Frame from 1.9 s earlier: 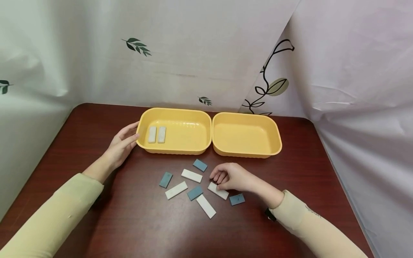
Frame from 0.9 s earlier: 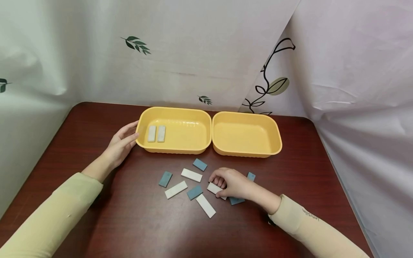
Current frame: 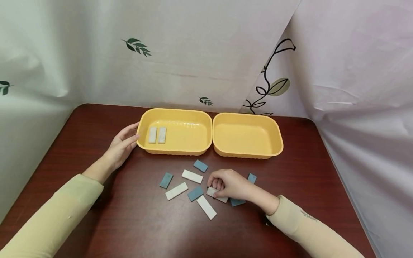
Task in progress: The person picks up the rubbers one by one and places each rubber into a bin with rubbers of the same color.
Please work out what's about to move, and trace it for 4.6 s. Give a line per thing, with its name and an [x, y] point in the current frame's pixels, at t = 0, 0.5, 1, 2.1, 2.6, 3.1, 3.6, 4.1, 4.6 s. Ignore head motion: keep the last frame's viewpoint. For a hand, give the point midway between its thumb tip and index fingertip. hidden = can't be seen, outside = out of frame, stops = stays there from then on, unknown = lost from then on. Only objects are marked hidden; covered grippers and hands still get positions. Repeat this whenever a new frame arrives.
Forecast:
white rectangular rubber: [217, 194] [215, 189] [210, 183] [192, 155] [188, 141] [184, 136] [179, 134] [177, 133] [175, 133]
right hand: [208, 194] [206, 190] [202, 181] [186, 150] [183, 135] [180, 130] [176, 128] [173, 128] [171, 127]

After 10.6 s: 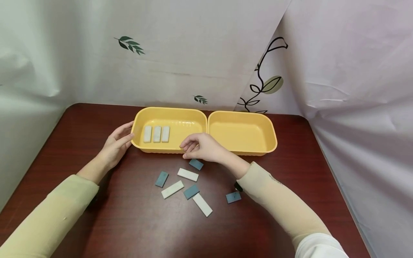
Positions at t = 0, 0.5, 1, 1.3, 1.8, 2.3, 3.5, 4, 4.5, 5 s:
right hand: [178, 153] [182, 162] [183, 170] [183, 172] [183, 173] [183, 175] stops

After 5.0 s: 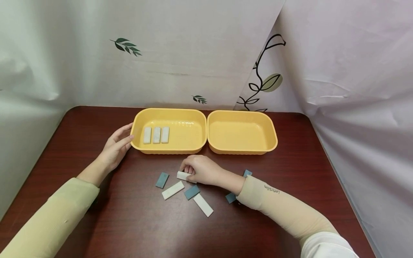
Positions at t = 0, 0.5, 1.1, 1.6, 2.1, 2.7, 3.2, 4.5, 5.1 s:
white rectangular rubber: [187, 177] [184, 172] [179, 162] [179, 148] [178, 136] [177, 133] [174, 130] [175, 135] [176, 136]
right hand: [180, 177] [178, 171] [173, 161] [173, 146] [174, 134] [173, 130] [171, 127] [171, 132] [173, 133]

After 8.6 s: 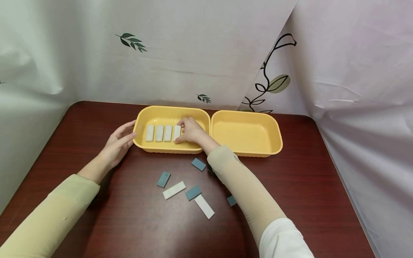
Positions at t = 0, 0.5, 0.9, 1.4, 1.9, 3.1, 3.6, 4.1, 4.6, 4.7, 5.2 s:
right hand: [171, 133] [172, 133] [171, 129] [172, 126] [177, 142] [171, 181] [169, 187] [167, 190] [167, 193] [167, 193] [164, 196]

